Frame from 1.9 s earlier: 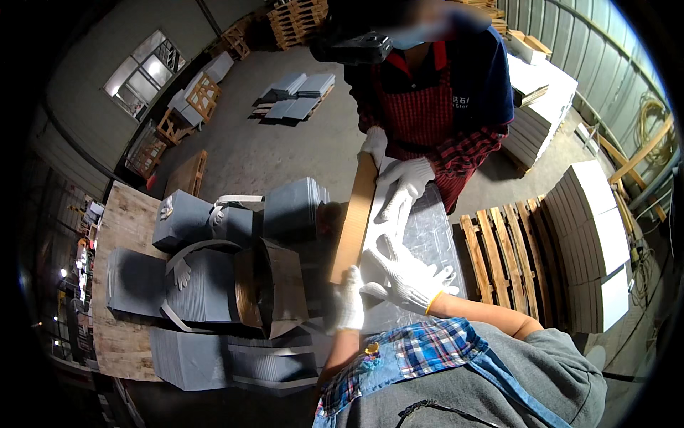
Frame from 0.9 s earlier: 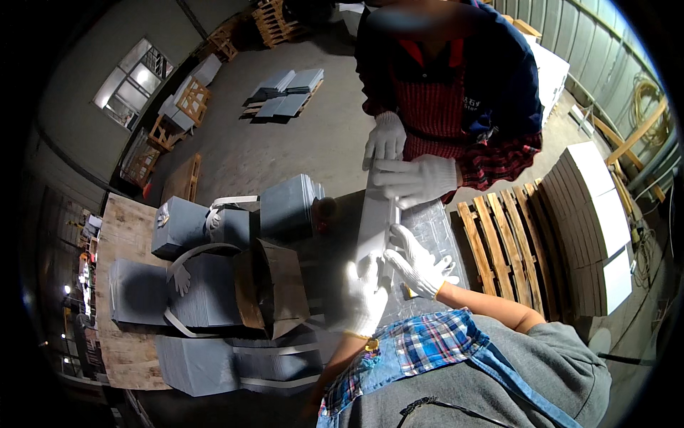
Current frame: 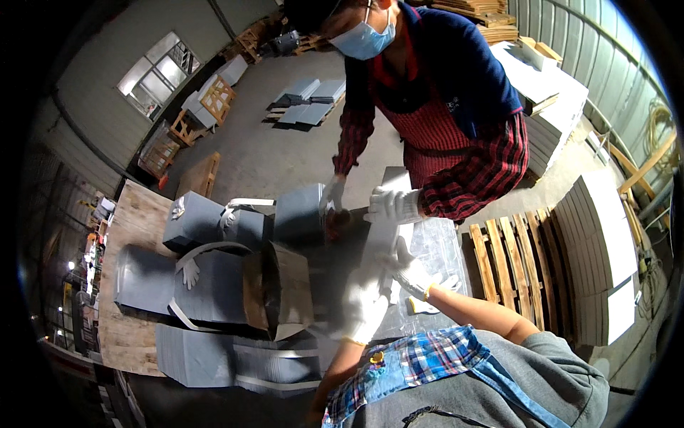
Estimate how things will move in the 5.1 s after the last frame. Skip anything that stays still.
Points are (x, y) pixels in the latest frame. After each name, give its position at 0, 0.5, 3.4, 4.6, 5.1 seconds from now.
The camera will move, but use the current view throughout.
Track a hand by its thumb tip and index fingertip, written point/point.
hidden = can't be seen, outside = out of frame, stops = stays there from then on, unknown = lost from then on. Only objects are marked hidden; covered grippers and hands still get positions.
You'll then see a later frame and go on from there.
flat white cardboard box: (385, 238) (384, 237) (391, 259) (397, 242) (393, 229)
left hand: (384, 292)/(378, 270) (384, 291)/(376, 269) (401, 168)/(408, 165) (404, 161)/(419, 175) (399, 261)/(401, 257)
right hand: (380, 259)/(390, 240) (383, 256)/(392, 241) (383, 306)/(396, 298) (361, 287)/(405, 267) (361, 288)/(401, 267)

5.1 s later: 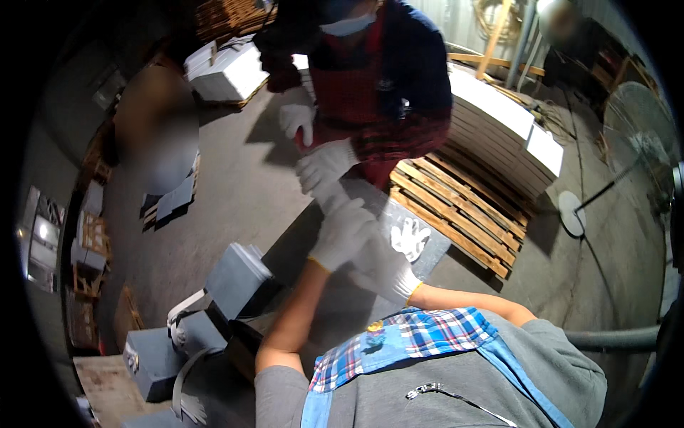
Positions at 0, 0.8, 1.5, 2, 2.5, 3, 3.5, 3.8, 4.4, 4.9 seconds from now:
flat white cardboard box: (338, 205) (336, 220) (357, 222) (376, 212) (384, 181) (421, 158) (501, 169) (520, 175) (545, 166) (548, 151)
left hand: (365, 223)/(363, 220) (316, 270)/(328, 269) (349, 275)/(362, 271) (342, 274)/(353, 268) (335, 232)/(336, 232) (378, 208)/(371, 211) (448, 180)/(440, 185) (457, 191)/(452, 196) (528, 198)/(528, 204) (533, 179)/(537, 185)
right hand: (352, 276)/(368, 232) (355, 276)/(370, 234) (373, 263)/(385, 224) (402, 224)/(406, 215) (414, 188)/(413, 199) (446, 172)/(444, 181) (518, 175)/(517, 188) (534, 180)/(531, 192) (548, 176)/(549, 185) (553, 154)/(551, 154)

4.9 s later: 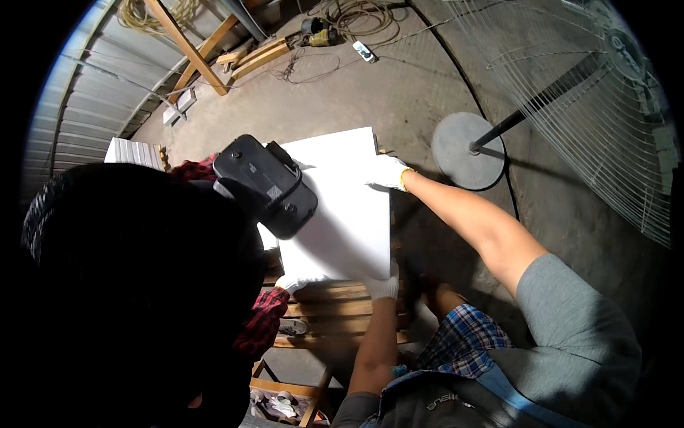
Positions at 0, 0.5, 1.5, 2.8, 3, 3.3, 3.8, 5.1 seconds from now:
flat white cardboard box: (337, 223) (335, 214) (314, 193) (314, 193) (314, 193) (314, 193) hidden hidden
left hand: (352, 268)/(371, 256) (349, 260)/(360, 255) (373, 296)/(376, 304) (419, 404)/(426, 400) (381, 419)/(392, 412) outside outside/(425, 420) outside
right hand: (362, 179)/(362, 172) (389, 187)/(375, 190) (414, 264)/(420, 255) (356, 291)/(355, 276) (373, 309)/(371, 295) (364, 358)/(359, 350) (334, 392)/(332, 388) outside

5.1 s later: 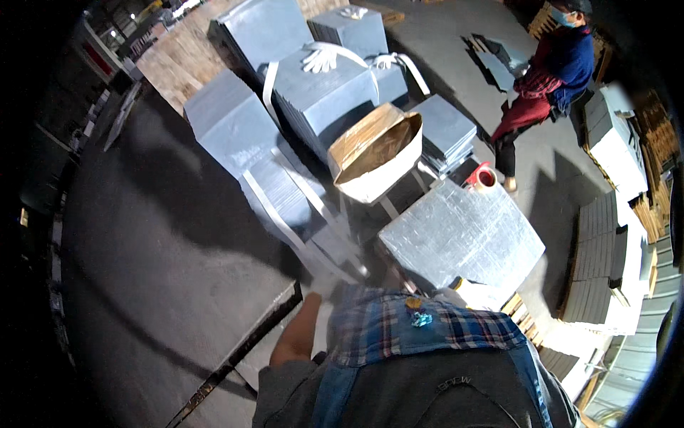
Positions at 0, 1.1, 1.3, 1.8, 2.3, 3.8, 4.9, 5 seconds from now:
gray square stone tile: (347, 110) (347, 110) (347, 110) (347, 110) (353, 100) (380, 143) (429, 230) (428, 229)
left hand: (336, 279)/(335, 275) (307, 199)/(303, 196) (319, 148)/(310, 141) (327, 115)/(316, 103) (326, 110)/(319, 110) (338, 116)/(336, 114) (409, 196)/(397, 203) (405, 194)/(394, 202)
right hand: (433, 296)/(434, 295) (412, 273)/(413, 270) (415, 288)/(416, 288) (415, 279)/(418, 280) (414, 277)/(416, 279) (410, 190)/(400, 190) (460, 310)/(463, 293) (469, 301)/(472, 288)

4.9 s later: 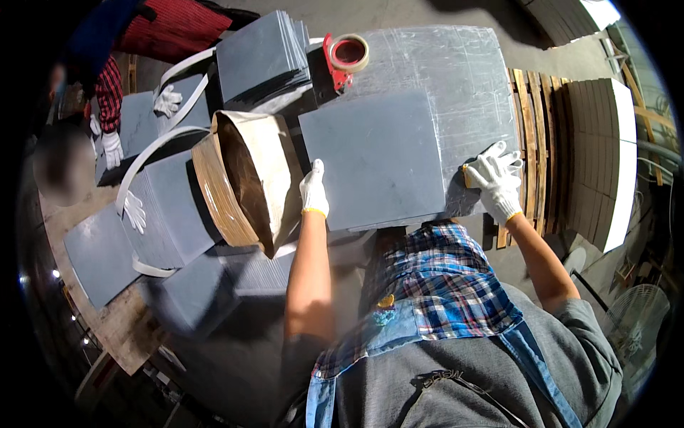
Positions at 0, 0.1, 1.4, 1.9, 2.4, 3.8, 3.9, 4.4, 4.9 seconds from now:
loose white glove with yellow cuff: (492, 166) (487, 161) (335, 129) (372, 205) (461, 155) (455, 168) stops
thin translucent plastic sheet: hidden hidden hidden hidden hidden (242, 138) (231, 164) (222, 189) (218, 204)
left hand: (318, 159)/(321, 166) (313, 162)/(318, 169) (337, 202)/(333, 206) (254, 185)/(250, 178) (258, 166)/(259, 172) (258, 163)/(263, 163) (240, 181)/(246, 183) (198, 216)/(200, 204) (192, 227)/(198, 215)
right hand: (485, 185)/(470, 167) (484, 168)/(473, 153) (325, 152)/(315, 128) (371, 228)/(351, 213) (453, 156)/(460, 131) (387, 200)/(387, 181) (366, 197)/(364, 179) (241, 178)/(250, 161) (227, 195)/(227, 191)

